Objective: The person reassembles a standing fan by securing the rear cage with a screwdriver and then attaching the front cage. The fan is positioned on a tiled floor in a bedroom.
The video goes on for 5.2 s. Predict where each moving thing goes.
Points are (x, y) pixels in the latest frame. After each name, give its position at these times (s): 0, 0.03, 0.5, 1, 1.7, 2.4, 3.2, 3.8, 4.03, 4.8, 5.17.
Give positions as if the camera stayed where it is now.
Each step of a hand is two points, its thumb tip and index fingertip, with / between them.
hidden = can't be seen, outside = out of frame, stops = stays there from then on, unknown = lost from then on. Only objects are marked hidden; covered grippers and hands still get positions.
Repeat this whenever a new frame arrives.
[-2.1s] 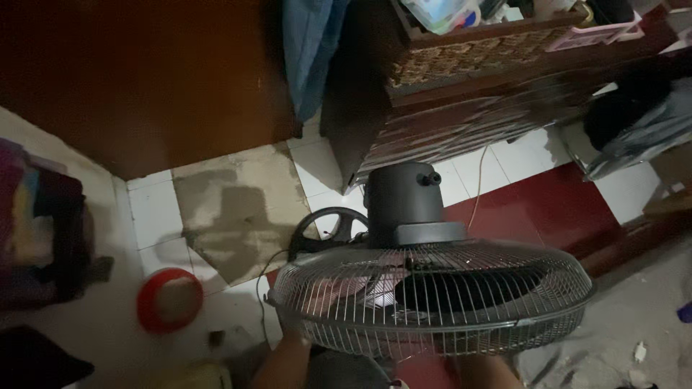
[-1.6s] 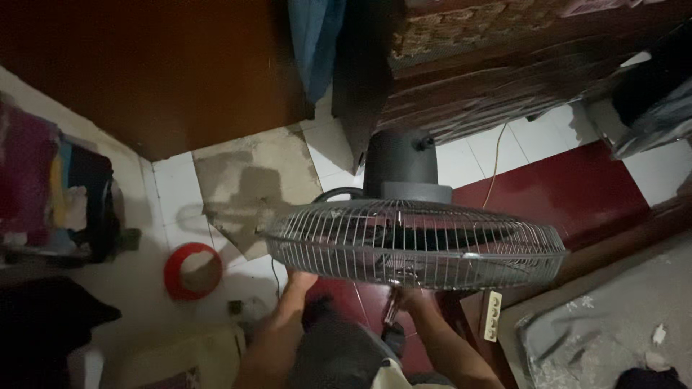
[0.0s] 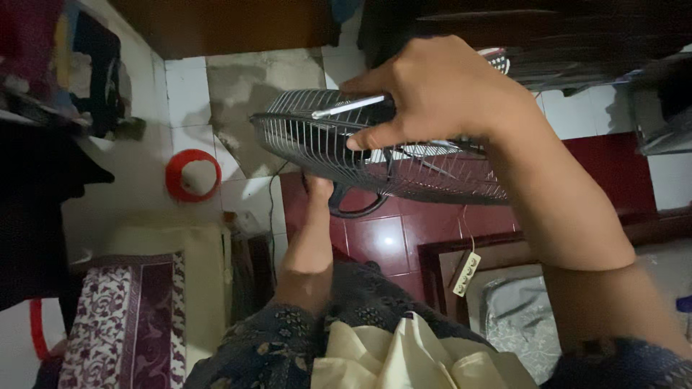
red-handled screwdriver: (378, 99) (377, 97) (385, 106) (427, 189) (448, 229) (439, 220) (424, 216) (438, 214) (464, 224) (465, 213) (455, 210)
left hand: (316, 153)/(318, 146) (316, 153)/(318, 146) (312, 152)/(321, 144) (306, 156)/(319, 149) (305, 156)/(322, 154) (305, 141)/(321, 138) (310, 140)/(325, 138) (311, 133)/(330, 145) (307, 118)/(324, 131) (309, 111)/(323, 120) (308, 111)/(321, 118)
right hand: (358, 151)/(351, 88) (358, 150)/(350, 88) (361, 159)/(350, 98) (539, 86)/(543, 103) (469, 171)/(459, 170) (451, 162)/(443, 163) (446, 182)/(434, 185) (472, 182)/(447, 182) (481, 165)/(459, 171) (485, 151)/(462, 160) (497, 154)/(470, 155)

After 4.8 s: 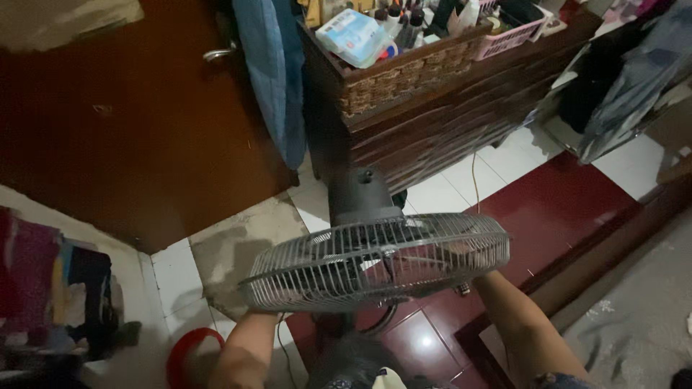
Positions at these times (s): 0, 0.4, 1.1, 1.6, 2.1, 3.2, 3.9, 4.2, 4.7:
black standing fan with wire cage: (373, 263) (372, 261) (373, 263) (369, 264) (372, 267) (451, 322) (472, 341) outside outside
red-handled screwdriver: (461, 281) (451, 282) (431, 295) (428, 294) (448, 308) (485, 290) (503, 312) (526, 342) (572, 355)
left hand: (284, 249)/(299, 250) (283, 250)/(296, 249) (283, 252)/(294, 248) (287, 253)/(296, 248) (282, 300)/(289, 292) (378, 283)/(360, 260) (387, 278)/(356, 255) (476, 337)/(467, 308) outside/(548, 347)
right hand: (446, 220)/(433, 233) (457, 219)/(437, 227) (450, 253)/(423, 254) (437, 255)/(423, 255) (452, 272)/(440, 281) (487, 259)/(485, 250) (504, 280)/(493, 269) (535, 305)/(502, 304) (586, 339)/(546, 340)

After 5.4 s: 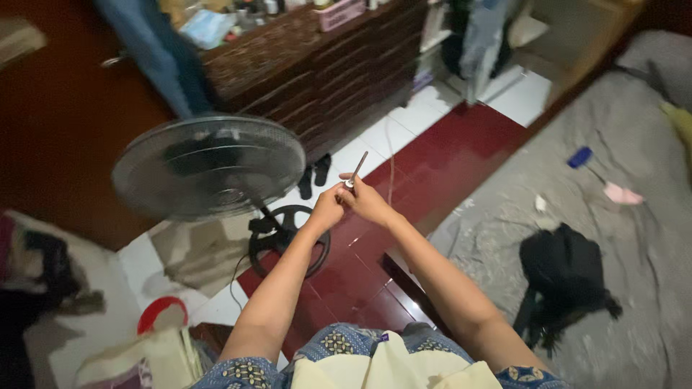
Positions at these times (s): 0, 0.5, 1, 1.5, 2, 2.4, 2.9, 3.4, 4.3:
red-handled screwdriver: (350, 183) (371, 190) (368, 189) (337, 154) (304, 136) (295, 138) (276, 140) (205, 137) (154, 113)
left hand: (348, 199)/(352, 193) (368, 201)/(371, 197) (364, 192)/(365, 185) (341, 149)/(341, 146) (320, 122)/(320, 115) (311, 122)/(311, 116) (293, 119)/(290, 112) (235, 127)/(238, 128) (165, 121)/(160, 108)
right hand: (339, 190)/(340, 176) (358, 194)/(362, 183) (360, 195)/(368, 176) (364, 196)/(369, 182) (362, 199)/(368, 185) (360, 201)/(365, 187) (422, 164)/(412, 154) (359, 196)/(351, 178) (274, 206)/(269, 192)

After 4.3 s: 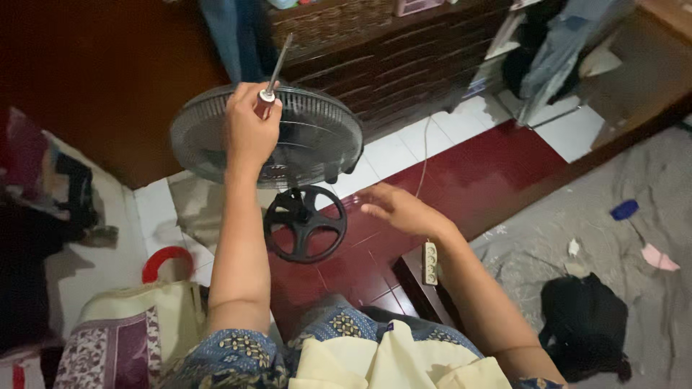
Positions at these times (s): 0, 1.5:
black standing fan with wire cage: (272, 138) (258, 141)
red-handled screwdriver: (269, 92) (238, 113)
left hand: (278, 103)/(276, 88) (237, 127)/(234, 101)
right hand: (362, 212)/(356, 195) (271, 134)/(281, 96)

